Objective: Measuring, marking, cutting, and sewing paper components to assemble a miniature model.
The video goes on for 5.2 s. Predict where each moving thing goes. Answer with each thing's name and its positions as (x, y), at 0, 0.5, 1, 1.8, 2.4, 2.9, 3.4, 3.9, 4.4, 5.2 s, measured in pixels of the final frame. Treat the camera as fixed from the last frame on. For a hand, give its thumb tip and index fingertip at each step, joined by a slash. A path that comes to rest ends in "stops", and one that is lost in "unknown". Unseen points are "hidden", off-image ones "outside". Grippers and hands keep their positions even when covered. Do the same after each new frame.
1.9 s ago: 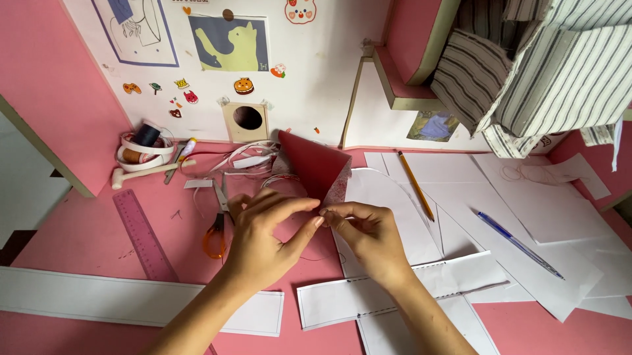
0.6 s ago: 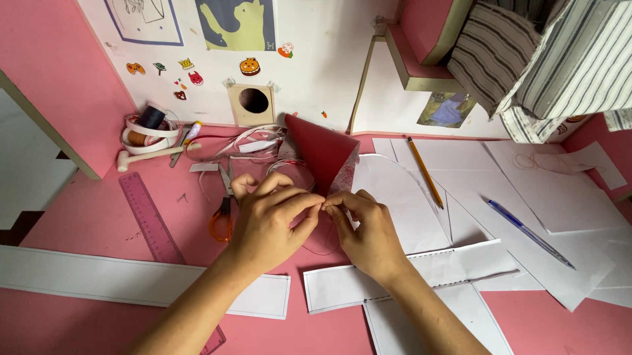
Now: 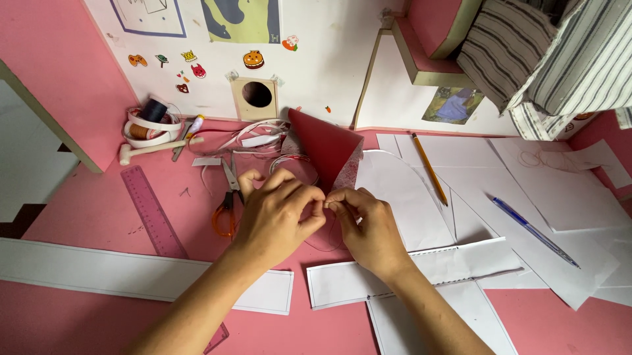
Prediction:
orange-handled scissors: (233, 195) (233, 195) (233, 195) (233, 195) (233, 195) (234, 196) (262, 129) (271, 167) (252, 164) (260, 164)
needle with dark thread: (325, 205) (332, 201) (325, 201) (320, 203) (232, 211) (196, 242) (205, 215) (219, 208) (222, 208) (224, 207)
left hand: (316, 201)/(317, 200) (325, 202)/(331, 199) (315, 194)/(315, 192) (319, 192)/(325, 195) (124, 179)/(126, 160) (133, 197)/(142, 163) (208, 158)/(214, 145) (219, 128)/(201, 118) (203, 127)/(178, 127) (199, 127)/(174, 128)
right hand: (334, 202)/(322, 203) (334, 199)/(326, 202) (330, 198)/(318, 203) (327, 202)/(319, 209) (277, 178)/(269, 169) (234, 212)/(246, 194) (240, 149)/(255, 121) (274, 197)/(263, 162) (249, 189)/(242, 161) (258, 185)/(243, 160)

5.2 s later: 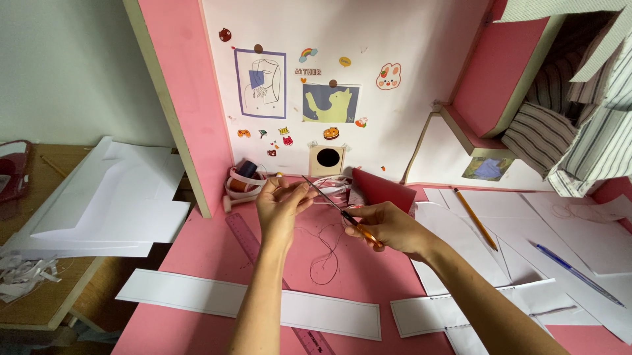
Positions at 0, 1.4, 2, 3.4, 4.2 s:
orange-handled scissors: (346, 214) (407, 225) (434, 236) stops
needle with dark thread: (324, 248) (326, 248) (327, 252) outside (540, 332)
left hand: (307, 186)/(289, 187) (322, 190)/(312, 189) (286, 187)/(280, 174) (473, 267)/(482, 234) (402, 323)/(392, 312)
right hand: (357, 231)/(340, 211) (409, 246)/(404, 223) (361, 223)/(358, 218) outside (419, 295)/(407, 289)

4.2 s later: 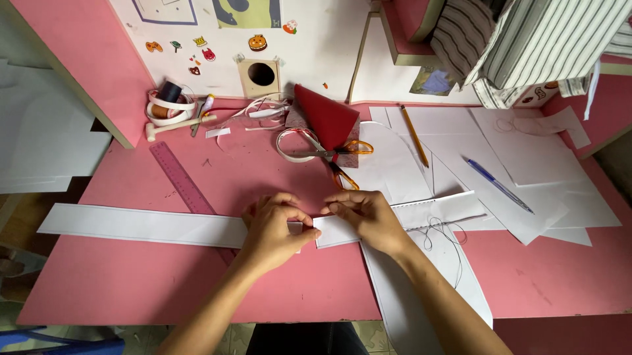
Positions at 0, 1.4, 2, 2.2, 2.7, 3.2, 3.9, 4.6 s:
needle with dark thread: (431, 235) (434, 229) (434, 227) (434, 225) (433, 224) (428, 219) stops
long white paper strip with red underside: (170, 228) (161, 225) (169, 218) (171, 220) (175, 197) (190, 200) (174, 209) (178, 216)
left hand: (317, 234)/(310, 225) (278, 249)/(275, 223) (288, 225)/(287, 217) (291, 225)/(292, 216) (288, 204)/(287, 213) (300, 205)/(301, 215) (302, 200)/(292, 217) (304, 210)/(297, 213)
right hand: (330, 209)/(321, 204) (322, 215)/(319, 206) (325, 219)/(326, 219) (319, 219)/(319, 221) (331, 201)/(327, 204) (330, 200)/(324, 201) (330, 203)/(324, 203) (321, 208)/(319, 206)

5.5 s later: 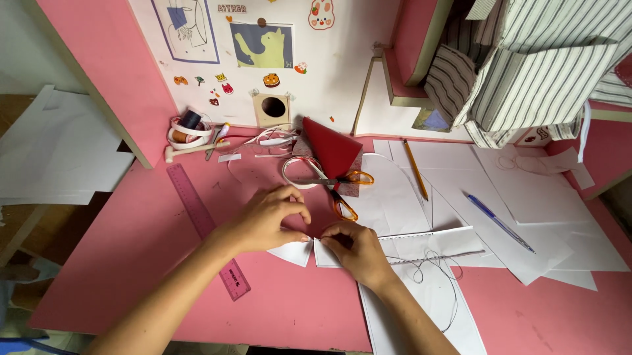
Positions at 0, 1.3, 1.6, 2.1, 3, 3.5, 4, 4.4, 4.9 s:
needle with dark thread: (427, 264) (427, 269) (428, 272) (418, 273) (303, 250) (255, 225) (232, 266) (201, 248) (276, 230)
long white paper strip with red underside: (286, 250) (182, 245) (178, 251) (184, 250) (185, 253) (185, 253) (185, 253) (185, 253) (173, 252)
left hand: (302, 239)/(302, 228) (298, 245)/(294, 249) (292, 243)/(286, 249) (299, 242)/(300, 249) (198, 182)/(201, 176) (94, 104)/(98, 127) (205, 218)/(186, 221) (284, 238)/(280, 242) (265, 258)/(258, 240)
right hand: (323, 240)/(321, 236) (288, 299)/(310, 262) (285, 297)/(312, 267) (285, 298)/(312, 265) (284, 299)/(310, 263) (283, 302)/(310, 263) (280, 304)/(308, 266) (282, 301)/(309, 262) (281, 300)/(309, 256)

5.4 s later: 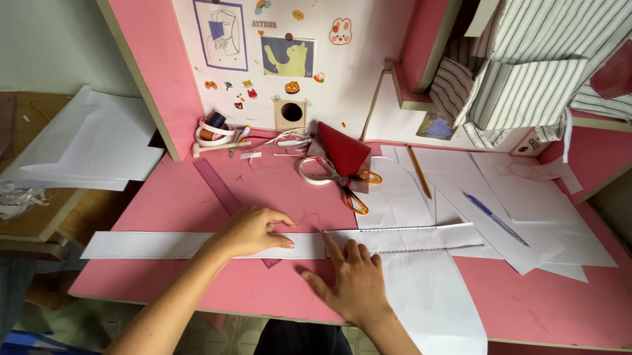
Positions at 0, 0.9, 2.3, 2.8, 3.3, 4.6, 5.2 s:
needle with dark thread: (314, 218) (218, 241) (213, 245) (216, 246) (216, 246) (252, 246) (237, 244)
left hand: (293, 248)/(294, 231) (314, 227)/(310, 231) (309, 227)/(306, 232) (313, 233)/(309, 234) (313, 232)/(310, 233) (290, 207)/(291, 206) (322, 224)/(316, 229)
right hand: (304, 276)/(327, 234) (304, 270)/(325, 235) (330, 249)/(324, 234) (327, 252)/(327, 235) stops

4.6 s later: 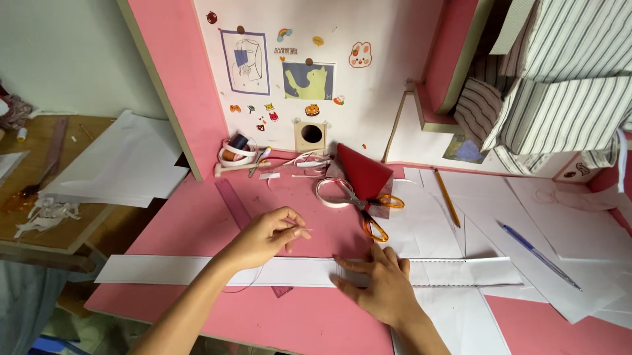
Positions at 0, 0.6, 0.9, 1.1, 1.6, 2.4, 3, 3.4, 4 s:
needle with dark thread: (257, 271) (243, 268) (246, 267) (248, 266) (249, 266) stops
left hand: (299, 231)/(300, 231) (333, 251)/(327, 256) (326, 250)/(327, 255) (323, 249)/(329, 254) (322, 248)/(326, 256) (345, 263)/(344, 265) (337, 255)/(340, 255) stops
right hand: (334, 281)/(335, 261) (335, 281)/(336, 261) (335, 281)/(337, 261) (335, 281)/(336, 260) (335, 281)/(336, 260) (337, 285)/(348, 259) (337, 291)/(350, 259) (335, 279)/(347, 283) (335, 281)/(338, 280)

